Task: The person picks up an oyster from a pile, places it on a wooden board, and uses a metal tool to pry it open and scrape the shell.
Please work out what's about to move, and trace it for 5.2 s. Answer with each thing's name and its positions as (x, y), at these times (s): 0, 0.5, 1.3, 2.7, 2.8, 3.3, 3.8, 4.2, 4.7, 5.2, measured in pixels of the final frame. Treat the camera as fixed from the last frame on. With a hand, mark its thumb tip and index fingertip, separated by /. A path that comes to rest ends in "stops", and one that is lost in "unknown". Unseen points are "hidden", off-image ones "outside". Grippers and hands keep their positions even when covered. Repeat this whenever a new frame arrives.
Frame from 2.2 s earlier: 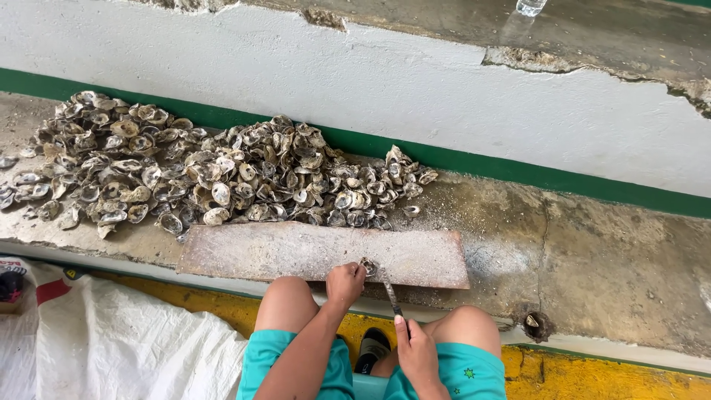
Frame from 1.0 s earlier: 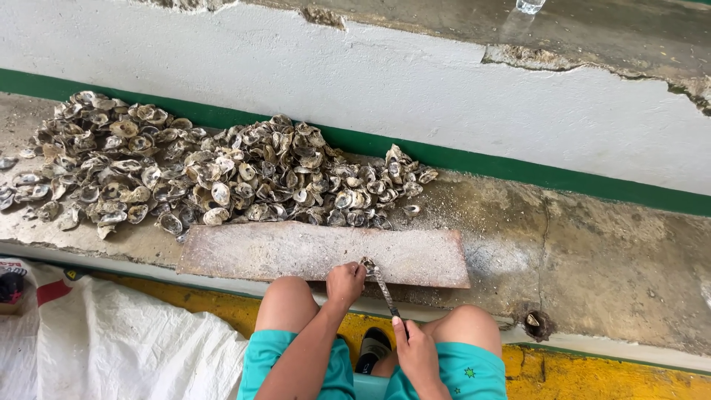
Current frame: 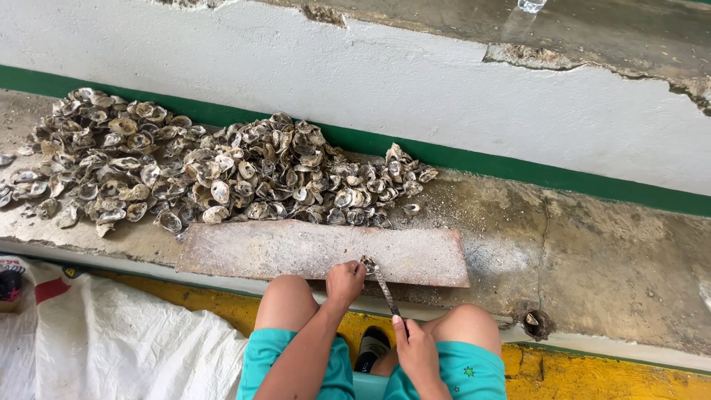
metal pick tool with black handle: (393, 308) (393, 308) (394, 309) (396, 308) (394, 308) (393, 308) (411, 302) (409, 302) (397, 310) (398, 311)
small dark oyster shell: (368, 264) (367, 265) (369, 266) (368, 265) (369, 265) (367, 264) (368, 253) (365, 251) (343, 239) (334, 236)
left hand: (362, 264)/(361, 274) (362, 264)/(360, 275) (362, 263)/(360, 274) (363, 264)/(361, 275) (363, 264)/(361, 275) (362, 264)/(361, 275) (363, 256)/(362, 266) (359, 253)/(361, 264) (337, 243)/(346, 252) (330, 241)/(339, 250)
right hand: (396, 318)/(404, 335) (395, 319)/(403, 336) (396, 320)/(403, 336) (397, 318)/(404, 336) (396, 319)/(403, 335) (396, 318)/(403, 334) (413, 311)/(405, 331) (411, 310)/(404, 330) (401, 312)/(398, 336) (405, 311)/(397, 333)

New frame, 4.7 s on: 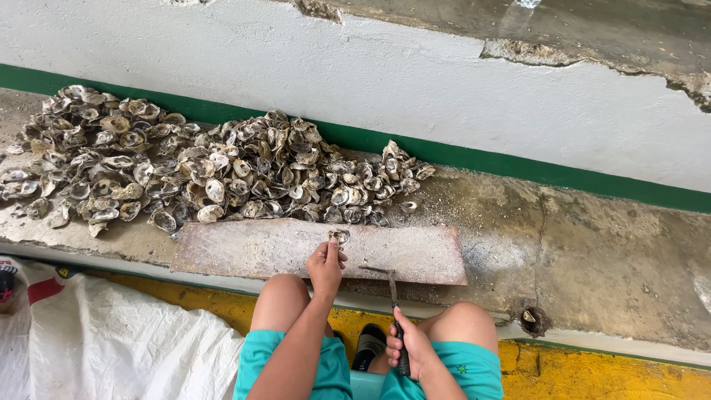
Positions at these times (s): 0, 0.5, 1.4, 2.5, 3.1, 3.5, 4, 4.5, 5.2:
metal pick tool with black handle: (394, 306) (396, 306) (378, 287) (378, 295) (382, 317) (446, 275) (451, 275) (435, 306) (438, 286)
small dark oyster shell: (339, 236) (330, 233) (321, 232) (326, 233) stops
left hand: (333, 240)/(342, 249) (326, 238)/(335, 246) (318, 236)/(327, 243) (321, 238)/(331, 246) stops
right hand: (398, 308)/(396, 332) (402, 307)/(394, 329) (379, 288)/(374, 308) (377, 298)/(372, 319) (380, 324)/(374, 347) (442, 274)/(430, 288) (452, 271)/(439, 282) (438, 303)/(421, 316) (447, 275)/(434, 286)

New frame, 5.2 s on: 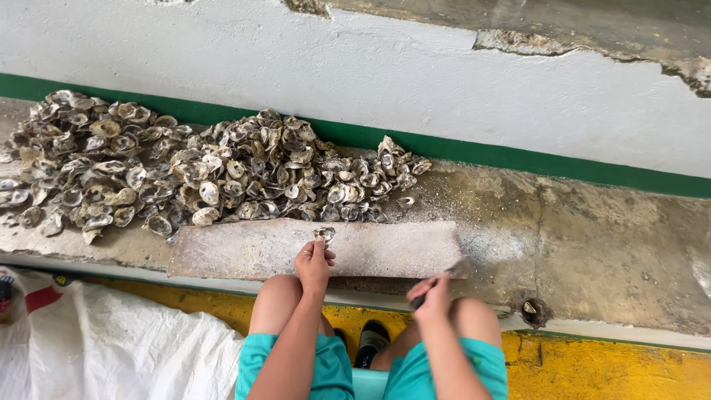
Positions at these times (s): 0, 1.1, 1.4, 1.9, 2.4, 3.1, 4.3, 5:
metal pick tool with black handle: (439, 281) (425, 269) (439, 276) (441, 256) (392, 309) (414, 268) (422, 284) (420, 279)
left hand: (320, 239)/(329, 247) (319, 239)/(327, 247) (321, 239)/(330, 247) (318, 240)/(327, 249) (320, 240)/(329, 248) (320, 242)/(329, 250) (326, 241)/(331, 249) (268, 184)/(242, 192)
right hand: (447, 270)/(434, 282) (428, 266)/(414, 279) (441, 273)/(427, 290) (439, 253)/(428, 268) (391, 313)/(380, 333) (414, 267)/(404, 281) (411, 287)/(413, 301) (408, 284)/(410, 296)

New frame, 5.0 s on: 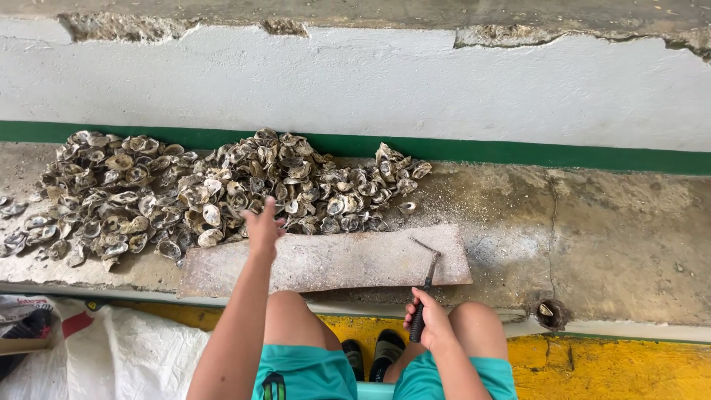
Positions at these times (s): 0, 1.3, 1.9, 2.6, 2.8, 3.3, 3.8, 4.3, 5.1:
metal pick tool with black handle: (428, 283) (422, 267) (425, 269) (424, 269) (424, 270) (426, 274) (425, 281) (424, 276) (423, 272)
pale oyster shell: hidden hidden hidden (325, 216) (324, 215) (339, 239) (322, 233) hidden hidden
left hand: (269, 199)/(249, 209) (350, 216)/(345, 196) (338, 216)/(333, 212) (325, 211)/(314, 203) (321, 218)/(313, 207) (328, 244)/(331, 245) (313, 235)/(314, 231) (366, 189)/(363, 175) (373, 190)/(362, 185)
right hand: (415, 289)/(418, 301) (412, 275)/(412, 288) (412, 276)/(414, 289) (413, 276)/(414, 288) (413, 276)/(414, 289) (415, 279)/(417, 292) (413, 288)/(413, 299) (408, 284)/(408, 295) (407, 283)/(405, 292)

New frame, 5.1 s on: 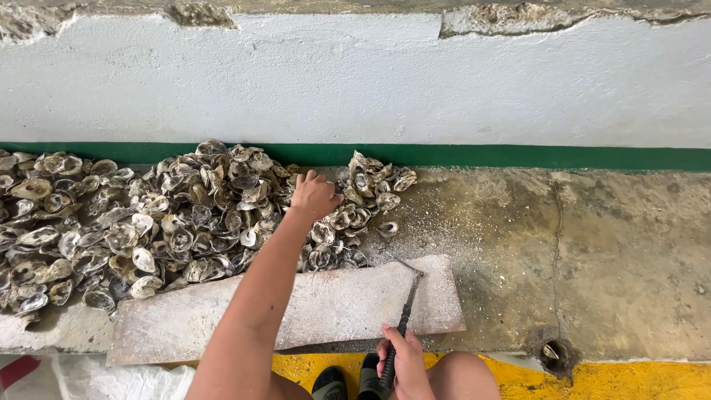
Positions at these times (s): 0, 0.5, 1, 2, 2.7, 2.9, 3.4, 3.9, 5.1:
metal pick tool with black handle: (407, 309) (399, 306) (404, 316) (398, 305) (396, 302) (395, 302) (395, 311) (413, 350) (399, 384)
gray oyster shell: hidden (343, 181) (329, 228) hidden hidden hidden hidden hidden hidden
round cupped oyster shell: hidden hidden hidden hidden hidden hidden (317, 265) (338, 311) (324, 327)
left hand: (344, 203)/(332, 195) (345, 174)/(343, 179) (320, 202)/(309, 225) (348, 191)/(340, 176) (357, 196)/(345, 177) (357, 197)/(347, 176) (327, 267)/(325, 263) (316, 309)/(316, 294) (346, 339)/(308, 327)
right hand: (388, 326)/(385, 335) (383, 319)/(382, 329) (387, 327)/(388, 340) (379, 320)/(381, 331) (377, 317)/(376, 324) (377, 316)/(376, 324) (379, 320)/(379, 331) (392, 370)/(398, 384) (382, 399)/outside

